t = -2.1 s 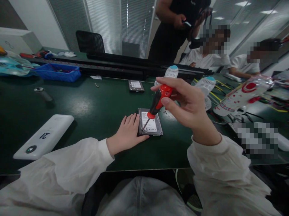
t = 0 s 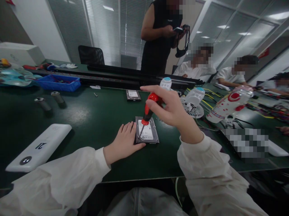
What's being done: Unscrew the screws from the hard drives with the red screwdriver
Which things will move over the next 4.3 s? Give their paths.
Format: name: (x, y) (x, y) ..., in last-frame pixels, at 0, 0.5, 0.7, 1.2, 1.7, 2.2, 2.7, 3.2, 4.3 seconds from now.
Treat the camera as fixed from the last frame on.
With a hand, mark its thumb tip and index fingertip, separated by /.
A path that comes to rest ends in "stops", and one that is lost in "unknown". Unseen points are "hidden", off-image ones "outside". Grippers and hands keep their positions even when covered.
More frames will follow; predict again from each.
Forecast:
right hand: (147, 101)/(140, 91) (143, 105)/(144, 97) (151, 98)/(142, 93) (152, 99)/(145, 96) (151, 101)/(143, 92) (145, 104)/(148, 97) (147, 104)/(153, 103) (147, 105)/(149, 102) (155, 101)/(144, 93)

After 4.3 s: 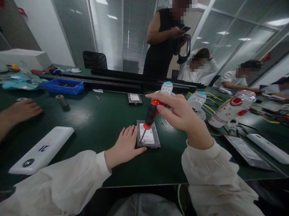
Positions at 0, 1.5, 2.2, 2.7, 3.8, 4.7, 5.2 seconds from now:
right hand: (156, 105)/(146, 98) (152, 109)/(142, 101) (144, 113)/(149, 105) (147, 110)/(150, 105) (153, 109)/(143, 96) (153, 107)/(144, 95) (153, 113)/(145, 101)

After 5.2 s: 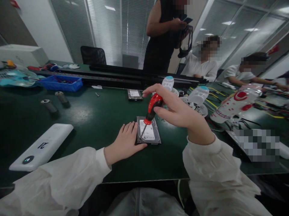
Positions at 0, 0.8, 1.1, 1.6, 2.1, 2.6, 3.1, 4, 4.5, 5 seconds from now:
right hand: (153, 108)/(144, 96) (152, 105)/(146, 98) (148, 103)/(150, 96) (151, 102)/(153, 101) (148, 102)/(146, 97) (147, 104)/(150, 100) (146, 104)/(147, 101) (147, 104)/(148, 103) (151, 105)/(145, 102) (153, 105)/(144, 99)

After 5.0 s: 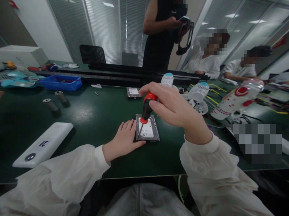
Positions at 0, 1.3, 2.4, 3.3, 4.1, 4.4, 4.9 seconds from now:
right hand: (149, 102)/(140, 96) (148, 101)/(144, 96) (143, 106)/(142, 96) (145, 104)/(144, 94) stops

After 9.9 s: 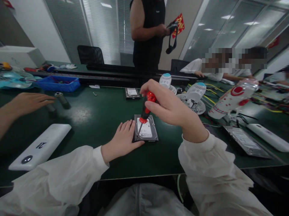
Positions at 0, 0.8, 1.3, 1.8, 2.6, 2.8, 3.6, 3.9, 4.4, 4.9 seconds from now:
right hand: (144, 103)/(140, 98) (140, 104)/(142, 97) (143, 104)/(140, 97) (148, 105)/(140, 99) (139, 110)/(141, 100) (147, 104)/(139, 100) (142, 105)/(140, 97) (137, 108)/(140, 98) (139, 107)/(141, 99) (141, 107)/(140, 98)

